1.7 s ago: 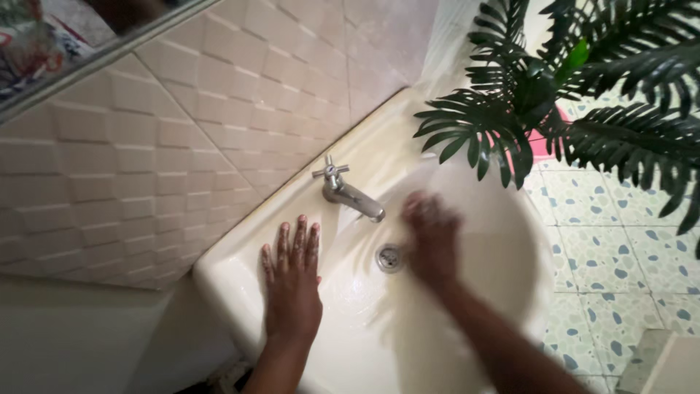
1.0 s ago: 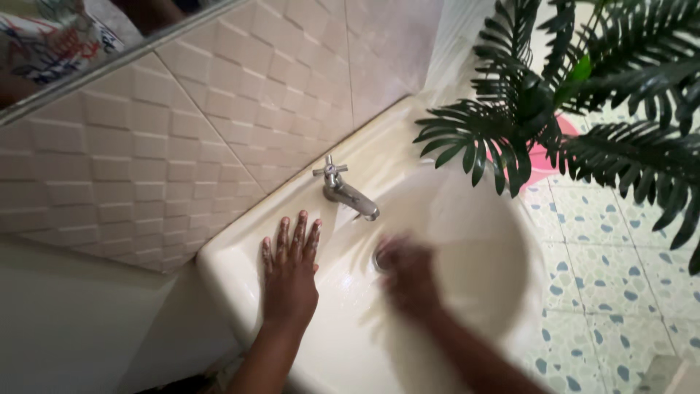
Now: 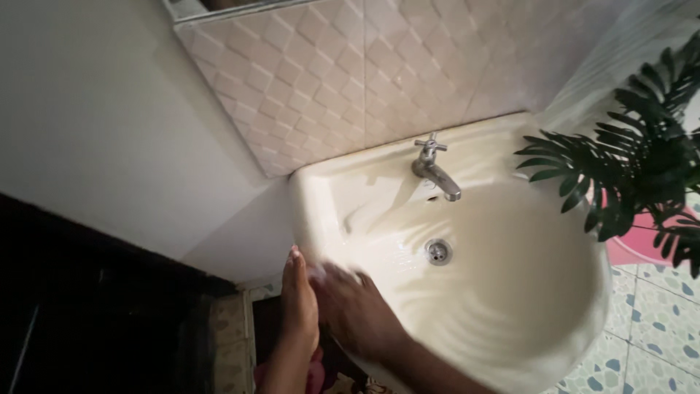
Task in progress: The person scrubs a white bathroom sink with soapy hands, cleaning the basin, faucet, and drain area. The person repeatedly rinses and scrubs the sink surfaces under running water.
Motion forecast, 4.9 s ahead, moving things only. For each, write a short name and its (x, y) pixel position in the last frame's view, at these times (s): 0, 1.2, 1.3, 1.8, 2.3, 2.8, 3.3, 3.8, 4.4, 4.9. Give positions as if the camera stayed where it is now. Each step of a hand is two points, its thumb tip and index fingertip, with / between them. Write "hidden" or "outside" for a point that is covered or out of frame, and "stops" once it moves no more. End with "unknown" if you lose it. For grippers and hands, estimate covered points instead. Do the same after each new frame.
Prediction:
soapy red scouring pad: (324, 276) (357, 182) (348, 183) (344, 177) (406, 165) (509, 158) (499, 138) (493, 135) (517, 152) (513, 143)
left hand: (295, 255)/(293, 249) (359, 252)/(314, 196) (361, 248)/(314, 192) (356, 229)/(322, 183) (372, 231)/(357, 178) (388, 209)/(402, 173) (403, 205)/(416, 168) (408, 197)/(415, 160) (433, 226)/(411, 160) (430, 225)/(414, 158)
right hand: (330, 316)/(318, 282) (358, 198)/(349, 183) (352, 203)/(341, 188) (348, 199)/(340, 179) (390, 195)/(386, 167) (500, 166)/(495, 156) (487, 155)/(482, 141) (484, 149)/(484, 130) (509, 170)/(511, 143) (508, 153)/(520, 132)

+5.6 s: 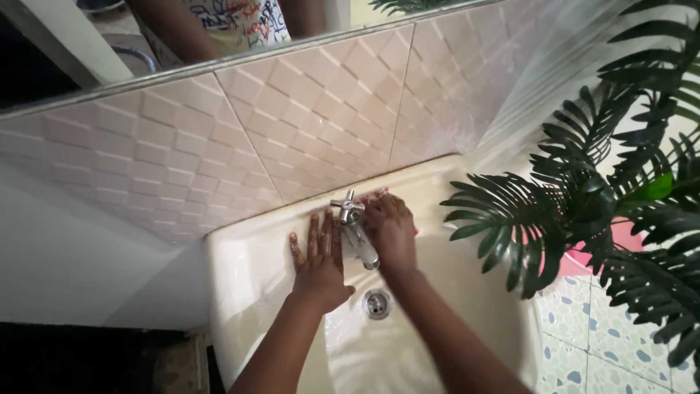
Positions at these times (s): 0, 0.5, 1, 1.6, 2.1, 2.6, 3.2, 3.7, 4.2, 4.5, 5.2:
soapy red scouring pad: (378, 204) (391, 203) (430, 191) (385, 212) (376, 203) (488, 324) (443, 291) (356, 343) (312, 346) (380, 337) (425, 347)
left hand: (354, 292)/(335, 219) (354, 292)/(334, 220) (331, 269)/(331, 217) (336, 274)/(329, 220) (333, 272)/(331, 219) (302, 282)/(314, 229) (294, 282)/(316, 238) (295, 282)/(320, 238) (298, 302)/(320, 247) (301, 327)/(312, 273) (264, 378)/(276, 368)
right hand: (371, 218)/(369, 207) (384, 214)/(373, 204) (413, 220)/(408, 193) (367, 233)/(366, 209) (374, 228)/(369, 207) (502, 325)/(487, 285) (443, 329)/(416, 297) (389, 343)/(373, 316) (326, 361)/(326, 332) (389, 318)/(408, 290) (385, 362)/(416, 327)

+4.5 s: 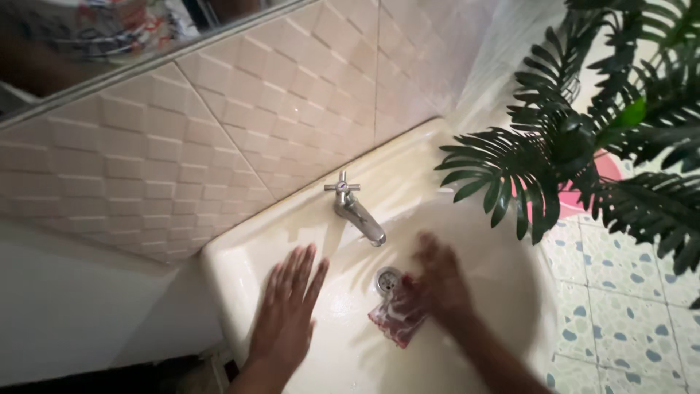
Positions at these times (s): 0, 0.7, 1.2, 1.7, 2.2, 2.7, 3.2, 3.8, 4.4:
soapy red scouring pad: (397, 313) (441, 312) (466, 300) (451, 320) (455, 317) (365, 362) (327, 366) (331, 374) (325, 373)
left hand: (319, 318)/(321, 262) (293, 376)/(303, 364) (292, 377)/(297, 364) (292, 369)/(298, 348) (295, 378)/(300, 366) (300, 360)/(303, 360) (304, 365)/(315, 346) (299, 357)/(310, 345) (303, 359)/(313, 347)
right hand: (401, 293)/(414, 262) (406, 336)/(429, 295) (432, 339)/(436, 305) (421, 358)/(416, 322) (447, 358)/(438, 331) (366, 389)/(358, 354) outside/(319, 360) outside/(325, 362) outside/(317, 362)

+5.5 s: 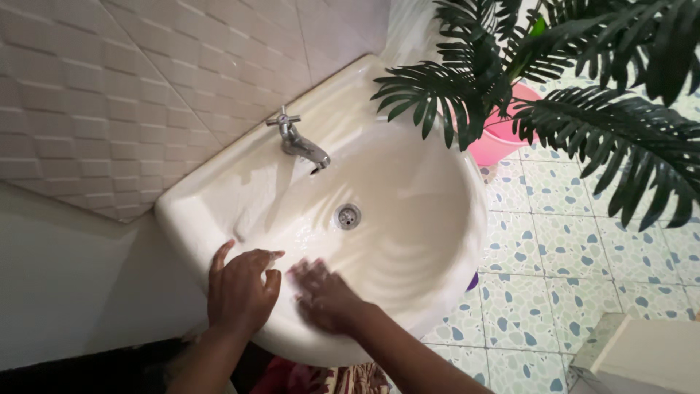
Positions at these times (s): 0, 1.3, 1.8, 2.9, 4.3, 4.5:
soapy red scouring pad: (306, 277) (326, 298) (377, 246) (388, 195) (329, 212) (326, 262)
left hand: (272, 267)/(280, 255) (301, 287)/(300, 276) (367, 295)/(354, 275) (376, 303)/(373, 303) (293, 268)/(276, 220) (280, 256)/(261, 207)
right hand: (313, 293)/(305, 265) (334, 309)/(319, 289) (389, 262)/(368, 247) (393, 218)/(375, 200) (321, 238)/(315, 210) (335, 277)/(317, 257)

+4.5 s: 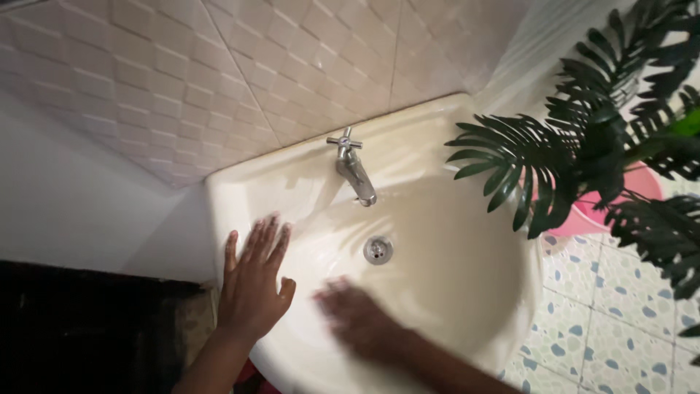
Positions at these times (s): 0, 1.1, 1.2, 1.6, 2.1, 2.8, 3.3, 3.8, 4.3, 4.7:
soapy red scouring pad: (334, 295) (332, 241) (300, 249) (382, 216) (274, 260) (345, 227) (378, 209) (346, 222) (390, 202) (296, 240)
left hand: (287, 281)/(286, 224) (306, 223)/(311, 179) (308, 209)/(313, 172) (317, 200)/(327, 165) (322, 208)/(327, 166) (322, 204)/(327, 162) (320, 206)/(323, 170) (323, 204)/(325, 170) (322, 206)/(321, 168) (323, 193)/(323, 154)
right hand: (337, 315)/(327, 286) (307, 249)/(330, 222) (272, 255)/(294, 227) (392, 215)/(383, 206) (294, 258)/(280, 257) (336, 226)/(332, 225) (378, 211)/(365, 208) (337, 222)/(339, 217) (388, 200)/(396, 196) (308, 234)/(314, 223)

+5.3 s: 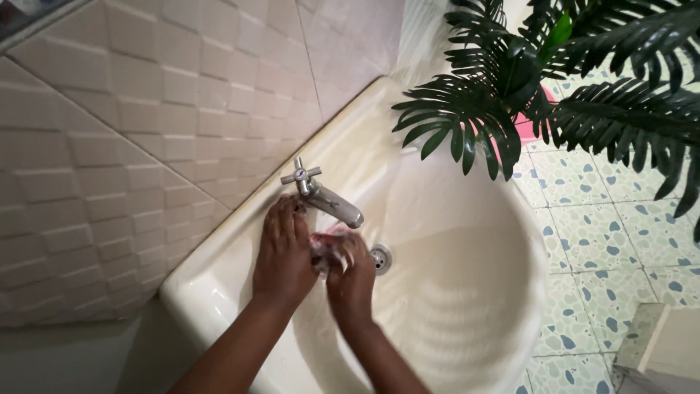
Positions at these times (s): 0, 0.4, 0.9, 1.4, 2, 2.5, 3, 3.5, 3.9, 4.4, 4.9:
soapy red scouring pad: (330, 246) (352, 185) (353, 154) (416, 142) (451, 214) (431, 249) outside outside outside (539, 342) (551, 364)
left hand: (317, 249)/(295, 206) (331, 233)/(288, 192) (331, 235)/(289, 188) (334, 237)/(296, 188) (330, 254)/(292, 205) (322, 376)/(263, 347) outside outside outside/(255, 387) outside outside/(451, 382)
right hand: (339, 246)/(333, 229) (358, 205)/(350, 189) (363, 168)/(344, 153) (410, 152)/(397, 134) (469, 233)/(434, 203) (444, 251)/(412, 235) outside outside outside (523, 349)/(514, 341) (525, 353)/(524, 344)

